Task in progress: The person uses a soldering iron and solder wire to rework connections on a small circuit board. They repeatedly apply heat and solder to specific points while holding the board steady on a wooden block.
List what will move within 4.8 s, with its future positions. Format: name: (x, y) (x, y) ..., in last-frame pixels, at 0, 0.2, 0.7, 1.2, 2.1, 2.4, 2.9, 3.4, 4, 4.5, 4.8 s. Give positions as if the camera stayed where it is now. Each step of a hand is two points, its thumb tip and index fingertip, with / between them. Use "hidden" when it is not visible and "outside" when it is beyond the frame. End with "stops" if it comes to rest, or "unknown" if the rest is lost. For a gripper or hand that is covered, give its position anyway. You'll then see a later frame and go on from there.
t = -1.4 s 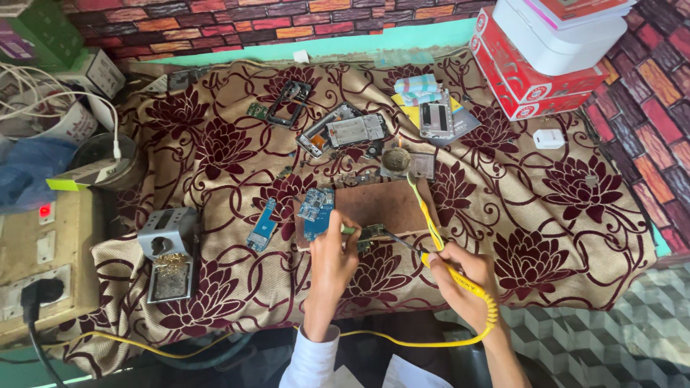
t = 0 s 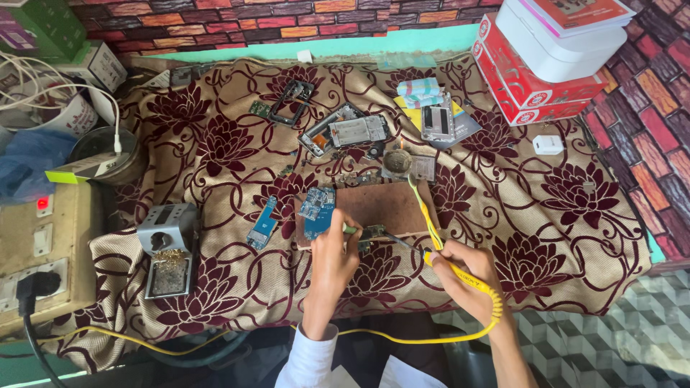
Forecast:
right hand: (433, 259)/(440, 269) (433, 258)/(440, 268) (434, 261)/(442, 269) (436, 262)/(443, 270) (430, 259)/(440, 267) (432, 258)/(440, 267) (433, 256)/(438, 264) (434, 260)/(439, 265) (435, 251)/(443, 263) (432, 247)/(441, 254) (433, 248)/(442, 255)

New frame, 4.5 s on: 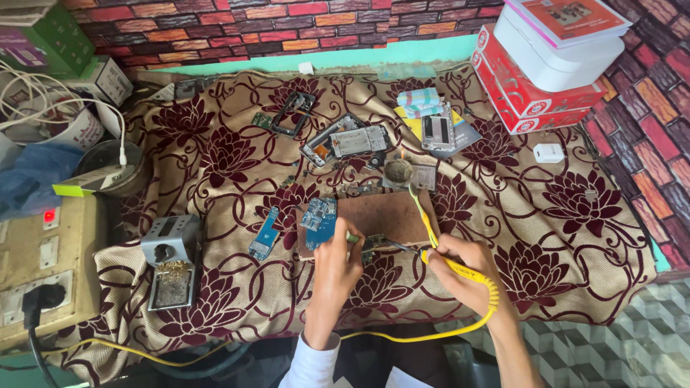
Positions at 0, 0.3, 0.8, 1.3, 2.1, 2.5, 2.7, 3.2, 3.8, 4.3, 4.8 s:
yellow soldering iron: (437, 261) (438, 263) (436, 265) (435, 266) (435, 266) (435, 265) (435, 266) (431, 271) (435, 279) (428, 272) (437, 270)
green-handled screwdriver: (354, 238) (355, 240) (350, 238) (335, 234) (344, 243) (355, 241) (354, 240) (360, 240) (353, 244) (357, 242) (358, 241)
left hand: (359, 240)/(352, 231) (358, 241)/(353, 233) (358, 238)/(344, 230) (338, 235)/(328, 227) (353, 244)/(348, 237) (362, 244)/(359, 237) (361, 242)/(358, 235) (362, 243)/(360, 231) (358, 241)/(351, 239) stops
right hand: (432, 257)/(441, 264) (432, 258)/(442, 265) (429, 261)/(439, 265) (428, 261)/(437, 266) (428, 262)/(437, 267) (427, 263)/(438, 268) (427, 261)/(437, 267) (426, 265)/(435, 272) (430, 274)/(439, 279) (421, 272)/(433, 278) (431, 266)/(439, 272)

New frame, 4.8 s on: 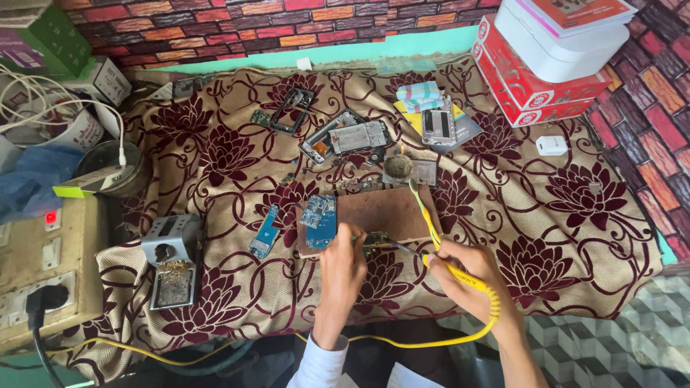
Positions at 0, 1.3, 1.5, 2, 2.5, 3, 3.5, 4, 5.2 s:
yellow soldering iron: (438, 265) (436, 261) (435, 261) (434, 272) (427, 287) (421, 288) (418, 285) (421, 291) (429, 286)
right hand: (432, 262)/(440, 268) (430, 255)/(437, 261) (429, 255)/(436, 260) (428, 264)/(438, 275) (423, 279)/(432, 290) (418, 280)/(426, 293) (414, 279)/(420, 290) (416, 284)/(423, 294) (423, 282)/(429, 291)

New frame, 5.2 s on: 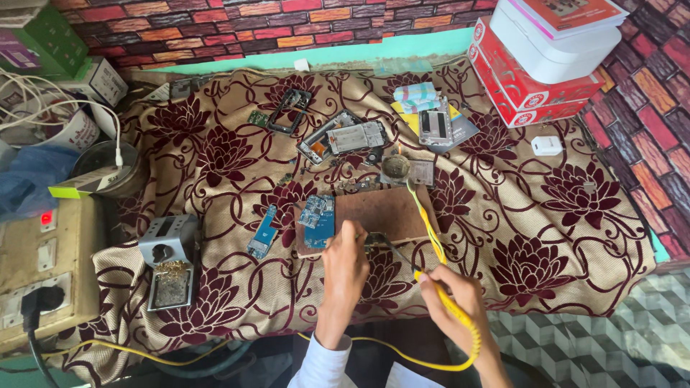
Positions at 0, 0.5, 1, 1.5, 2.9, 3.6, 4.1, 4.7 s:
yellow soldering iron: (428, 283) (432, 268) (429, 286) (426, 282) (428, 279) (427, 282) (432, 292) (430, 289)
right hand: (422, 280)/(428, 289) (426, 265)/(433, 276) (425, 282)/(431, 290) (422, 274)/(433, 290) (423, 272)/(435, 288) (422, 275)/(433, 290) (429, 285)/(436, 294) (426, 283)/(434, 290)

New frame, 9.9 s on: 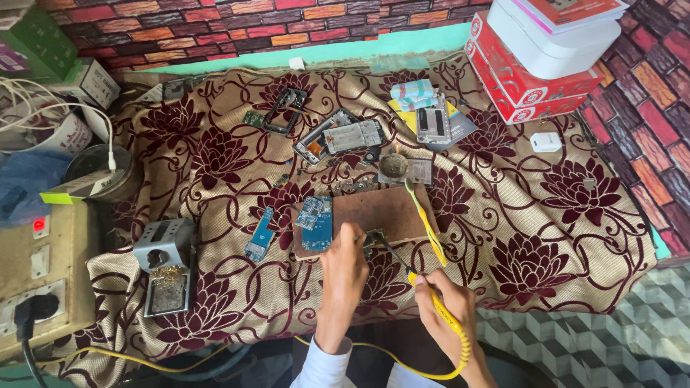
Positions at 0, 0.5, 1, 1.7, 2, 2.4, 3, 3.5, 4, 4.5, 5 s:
yellow soldering iron: (422, 287) (418, 282) (420, 285) (417, 284) (416, 275) (415, 257) (426, 250) (432, 253) (433, 274) (440, 256) (437, 231)
right hand: (420, 279)/(425, 289) (416, 275)/(420, 282) (418, 279)/(422, 285) (413, 278)/(418, 287) (411, 266)/(421, 280) (405, 253)/(415, 257) (417, 244)/(427, 254) (425, 247)/(433, 255) (429, 267)/(434, 277) (433, 252)/(440, 265) (430, 229)/(442, 241)

